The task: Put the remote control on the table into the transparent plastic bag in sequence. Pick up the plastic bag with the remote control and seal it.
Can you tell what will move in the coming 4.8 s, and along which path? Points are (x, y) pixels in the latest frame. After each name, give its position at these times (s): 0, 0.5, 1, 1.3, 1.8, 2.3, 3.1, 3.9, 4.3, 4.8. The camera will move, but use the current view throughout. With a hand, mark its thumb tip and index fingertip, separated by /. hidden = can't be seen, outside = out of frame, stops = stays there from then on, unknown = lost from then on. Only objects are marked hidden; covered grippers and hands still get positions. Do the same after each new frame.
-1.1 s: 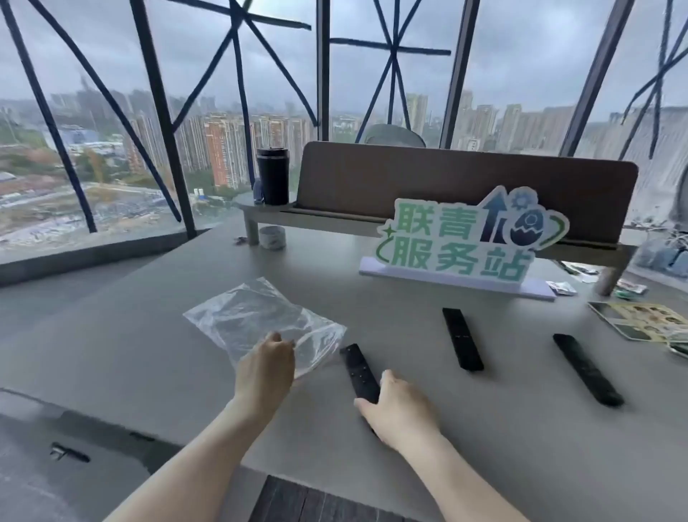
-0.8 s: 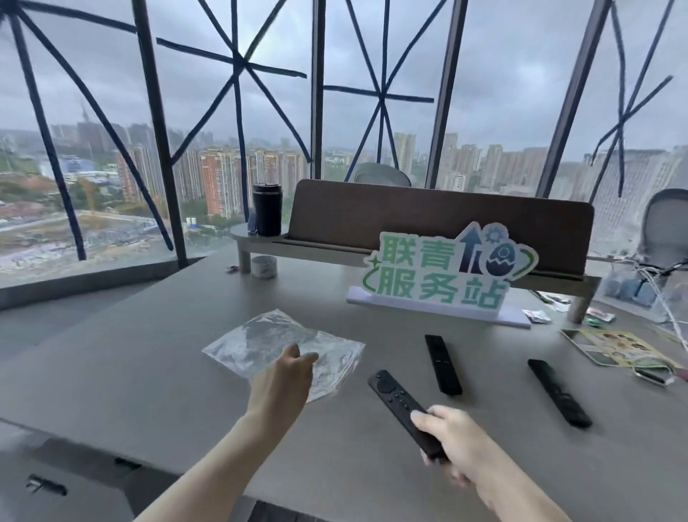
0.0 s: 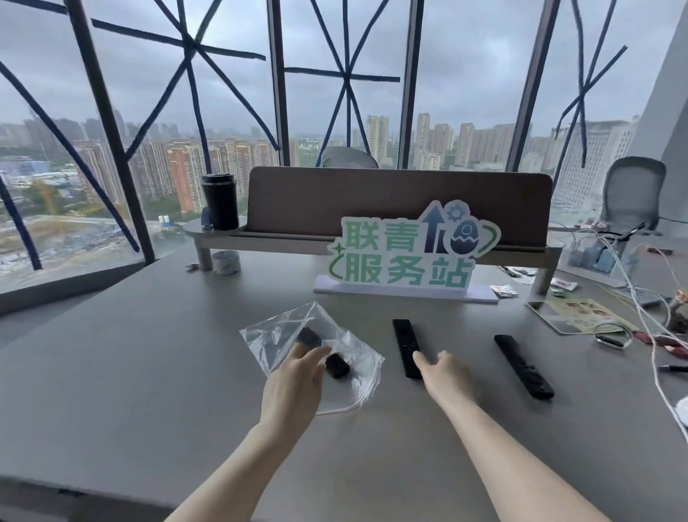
transparent plastic zip bag: (314, 355) (320, 348) (369, 363) (357, 369) (357, 369) (349, 374) (362, 361) (406, 384) (436, 384) (433, 384)
black rounded remote control: (323, 353) (323, 353) hidden hidden hidden hidden hidden (370, 446) (385, 441) (380, 444)
black rectangular remote control: (409, 348) (464, 358) (425, 388) (409, 392) (409, 392) hidden hidden (403, 447) (437, 455) (428, 454)
black slim remote control: (523, 366) (523, 366) (523, 366) (521, 365) (509, 374) (381, 390) hidden (348, 413) (361, 405) (355, 407)
left hand: (322, 361)/(333, 345) (350, 357)/(355, 366) (427, 343)/(435, 337) (393, 367)/(400, 364) (371, 371)/(375, 381) (367, 373)/(370, 370) (304, 341)/(307, 327) (323, 274)/(324, 274) (385, 260)/(386, 265) (397, 247)/(395, 256)
right hand: (418, 352)/(434, 366) (475, 376)/(484, 396) (444, 384)/(438, 405) (546, 387)/(535, 388) (525, 385)/(527, 395) (410, 410)/(398, 405) (424, 329)/(414, 324) (496, 272)/(522, 298) (390, 257)/(398, 262) (404, 246)/(408, 251)

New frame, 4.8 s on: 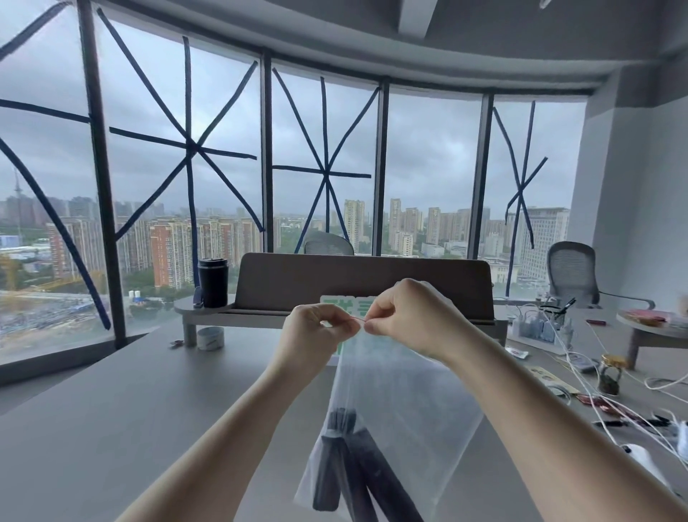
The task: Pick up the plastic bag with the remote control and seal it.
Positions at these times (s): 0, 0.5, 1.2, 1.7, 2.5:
transparent plastic zip bag: (387, 425) (381, 425) (346, 400) (323, 408) (241, 338)
black rounded remote control: (349, 479) (347, 479) (312, 455) (289, 463) hidden
black rectangular remote control: (384, 479) (381, 479) (348, 458) (327, 467) hidden
black slim remote control: (331, 460) (328, 457) (296, 439) (274, 446) hidden
left hand: (359, 322)/(358, 329) (354, 320)/(356, 327) (295, 315)/(296, 321) (265, 318)/(270, 316) (198, 328)/(202, 323)
right hand: (363, 322)/(366, 325) (363, 313)/(362, 322) (402, 330)/(405, 342) (402, 326)/(405, 341) (277, 336)/(279, 344)

